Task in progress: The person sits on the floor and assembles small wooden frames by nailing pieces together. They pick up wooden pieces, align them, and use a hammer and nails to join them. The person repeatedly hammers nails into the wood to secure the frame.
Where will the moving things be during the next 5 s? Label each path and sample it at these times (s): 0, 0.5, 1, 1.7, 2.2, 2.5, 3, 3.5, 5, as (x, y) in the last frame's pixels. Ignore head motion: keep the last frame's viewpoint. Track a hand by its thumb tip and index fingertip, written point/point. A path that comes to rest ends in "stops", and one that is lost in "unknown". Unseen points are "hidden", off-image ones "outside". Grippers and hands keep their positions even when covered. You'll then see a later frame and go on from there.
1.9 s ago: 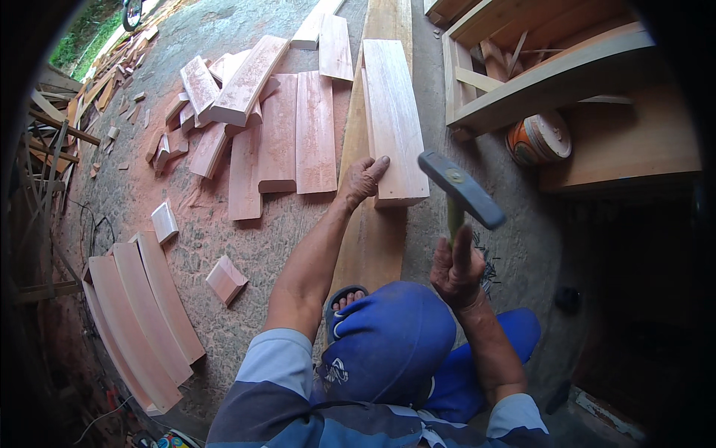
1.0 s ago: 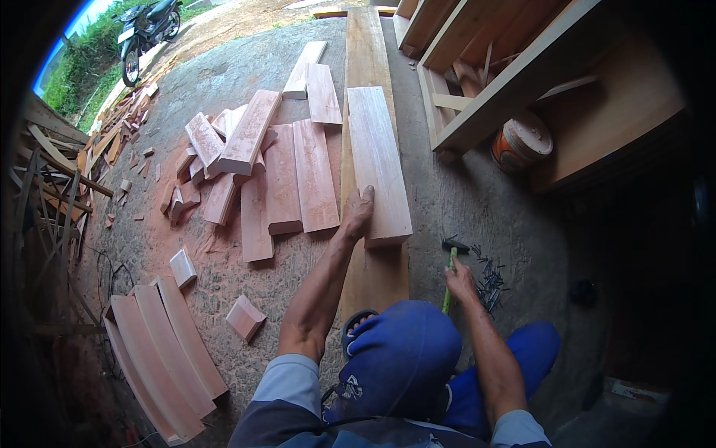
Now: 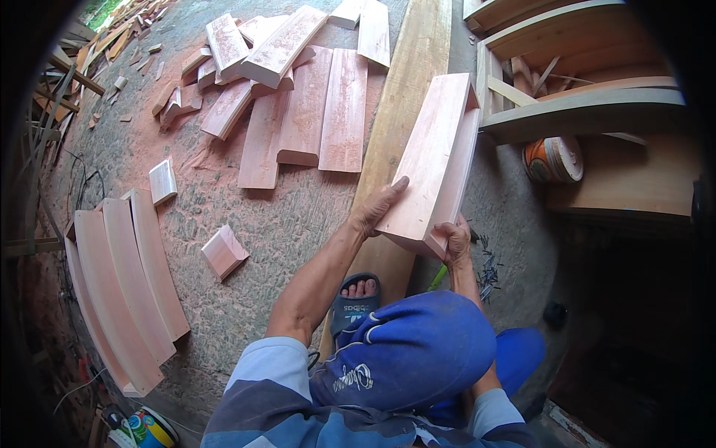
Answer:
hammer with green handle: (439, 277) (439, 277) (439, 277) (439, 277) (439, 277) (448, 249) (492, 200) (471, 200) (640, 254)
rectangular wooden frame: (434, 162) (428, 140) (419, 114) (419, 113) (419, 113) (416, 107) (420, 108) (423, 106) (416, 111)
small nail: hidden hidden hidden (483, 253) (436, 207) (424, 171) (429, 176) (430, 176) hidden
left hand: (407, 178)/(420, 191) (411, 178)/(412, 175) (399, 133)/(398, 141) (435, 223)/(438, 218) (434, 201)/(436, 197) (424, 171)/(425, 167) (427, 180)/(428, 175) (432, 193)/(431, 177) (430, 154)/(393, 116)
right hand: (441, 225)/(441, 201) (435, 208)/(442, 195) (462, 269)/(469, 267) (481, 252)/(481, 252) (439, 211)/(431, 214) (433, 255)/(449, 248) (470, 218)/(477, 204) (458, 241)/(470, 208) (543, 265)/(578, 227)

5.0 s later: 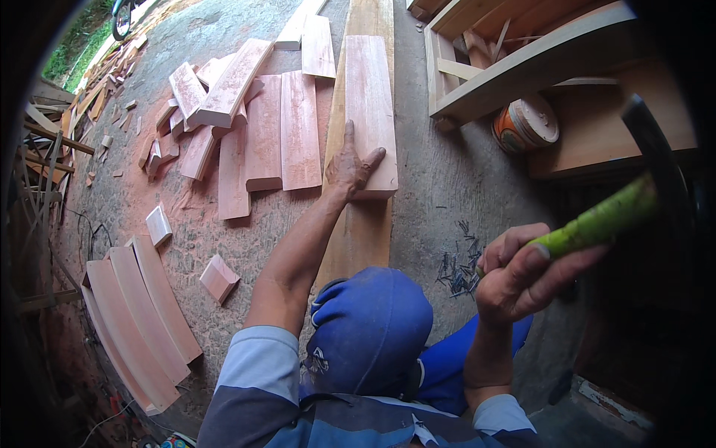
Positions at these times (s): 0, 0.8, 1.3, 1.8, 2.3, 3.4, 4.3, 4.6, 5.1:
hammer with green handle: (610, 213) (475, 201) (427, 185) (424, 199) (432, 220) (418, 186) (424, 201) stops
rectangular wooden frame: (370, 114) (374, 114) (372, 115) (378, 117) (368, 134) (162, 236) (173, 225) stops
long pink wooden board: (236, 82) (236, 82) (236, 82) (236, 82) (236, 82) (236, 82) (239, 78) (265, 95) (316, 167)
left hand: (385, 154)/(345, 125) (388, 154)/(349, 123) (386, 155)/(346, 126) (392, 158)/(351, 127) (362, 157)/(351, 164) (171, 268)/(159, 271) (215, 105)/(215, 108) (251, 128)/(252, 130) (328, 228)/(328, 220)
right hand: (491, 247)/(528, 196) (433, 239)/(443, 197) (437, 237)/(446, 195) (437, 244)/(439, 201) (428, 235)/(436, 216) (423, 220)/(425, 198) (370, 219)/(386, 200) (369, 218)/(385, 200) (375, 209)/(387, 194)

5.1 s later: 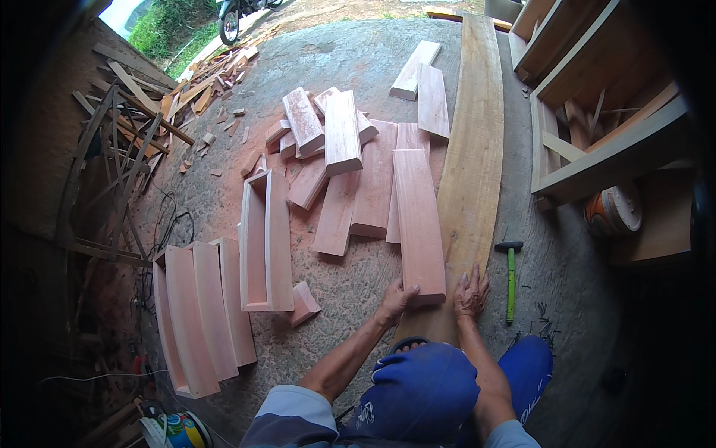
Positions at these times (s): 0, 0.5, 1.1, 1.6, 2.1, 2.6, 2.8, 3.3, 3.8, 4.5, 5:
long pink wooden board: (420, 226) (442, 204) (442, 203) (443, 204) (442, 204) (446, 202) (445, 201) (441, 203) (440, 205) (453, 210) (449, 186)
long pink wooden board: (337, 213) (337, 213) (328, 203) (341, 258) (312, 221) (395, 209) (399, 211) (382, 229) (383, 224) (384, 230) (384, 230)
long pale pink moulded board: (342, 131) (342, 131) (342, 131) (342, 131) (342, 131) (374, 118) stops
left hand: (417, 285)/(418, 277) (441, 299)/(438, 278) (335, 240)/(318, 208) (315, 325)/(339, 295) (333, 271)/(319, 256) (394, 273)/(383, 244) (405, 277)/(390, 248) (369, 296)/(359, 260) (389, 266)/(368, 228) (388, 166)/(369, 156) (402, 168)/(385, 158)
right hand: (463, 276)/(477, 263) (457, 268)/(467, 252) (458, 273)/(467, 257) (458, 269)/(466, 251) (458, 271)/(468, 250) (460, 271)/(470, 251) (459, 271)/(470, 251) (459, 275)/(467, 256) (457, 278)/(464, 254) (457, 199)/(463, 182) (412, 85)/(436, 77)

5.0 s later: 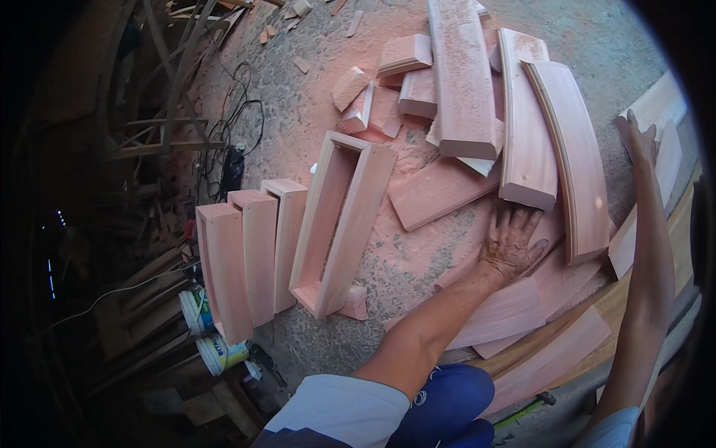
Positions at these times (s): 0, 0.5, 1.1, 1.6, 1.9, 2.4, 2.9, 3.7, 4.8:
long pink wooden board: (548, 361) (548, 361) (548, 361) (517, 376) (518, 380) (505, 396) (492, 387) (492, 391) (478, 409)
long pale wooden board: (656, 110) (639, 128) (507, 418) (443, 402) (475, 405) (506, 376) (474, 404) (479, 399) (346, 385)
left hand: (542, 246)/(536, 207) (545, 245)/(536, 205) (506, 290)/(520, 246) (455, 385)/(477, 363) (498, 403)/(514, 365) (519, 370)/(525, 336) (567, 318)/(582, 275) (560, 337)/(560, 279) (329, 362)/(338, 344)
right hand: (626, 109)/(655, 125) (633, 110)/(648, 117) outside/(491, 427) (481, 377)/(525, 384) (488, 391)/(511, 380) (453, 397)/(499, 400) (431, 421)/(456, 420) (436, 422)/(457, 419) (469, 413)/(468, 409)

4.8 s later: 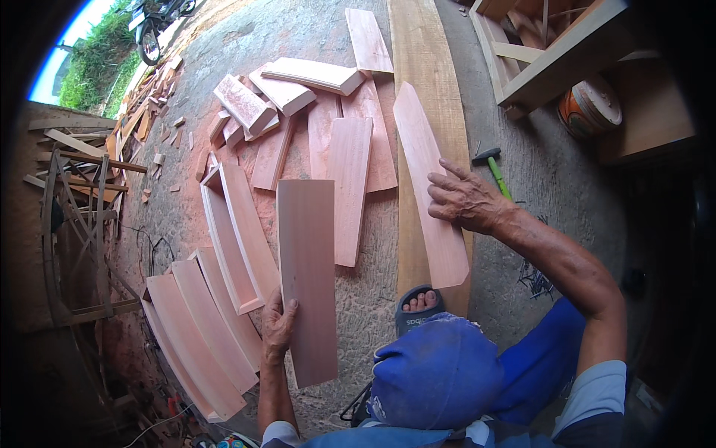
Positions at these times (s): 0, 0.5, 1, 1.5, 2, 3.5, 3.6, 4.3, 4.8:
long pink wooden board: (431, 185) (475, 168) (465, 216) (453, 227) (442, 254) stops
long pale wooden board: (308, 280) (356, 351) (349, 328) stops
pair of short mitred wooden blocks: hidden hidden hidden hidden hidden (255, 142) (257, 137) (258, 129) (232, 103)
left hand: (294, 299)/(292, 281) (345, 362)/(351, 353) (328, 284)/(319, 270) (294, 199)/(279, 195) (304, 196)/(284, 194) (309, 202)/(287, 199) stops
right hand: (446, 210)/(440, 209) (463, 120)/(480, 92) (458, 195)/(472, 160) (444, 219)/(463, 172) (291, 133)/(285, 115) (254, 148)/(260, 123) (254, 142)/(263, 127) (255, 124)/(262, 120) (247, 111)/(243, 98)

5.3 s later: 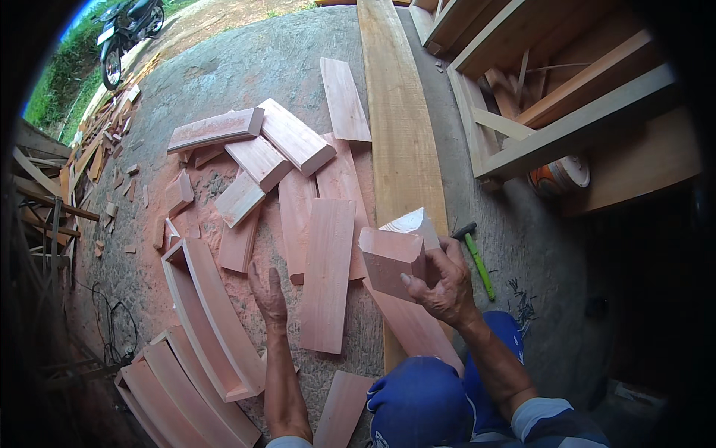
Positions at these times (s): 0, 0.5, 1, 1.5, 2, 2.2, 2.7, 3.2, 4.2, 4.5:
pair of short mitred wooden blocks: (398, 252) (415, 310) (412, 331) (405, 314) (400, 318) (403, 321) (421, 342) (417, 358) (419, 345) (420, 339)
left hand: (275, 277)/(253, 266) (428, 334)/(388, 283) (397, 323)/(401, 297) (385, 290)/(395, 282) (392, 296)/(392, 282) (399, 302)/(392, 283) (427, 337)/(410, 300) (428, 365)/(411, 316) (423, 337)/(406, 300) (424, 330)/(407, 296)
right hand: (397, 281)/(410, 254) (427, 339)/(424, 311) (431, 318)/(424, 298) (412, 354)/(415, 311) (407, 355)/(414, 316) (411, 352)/(421, 320) (420, 365)/(439, 346) (417, 370)/(425, 364) (425, 386)/(434, 327) (426, 376)/(430, 321)

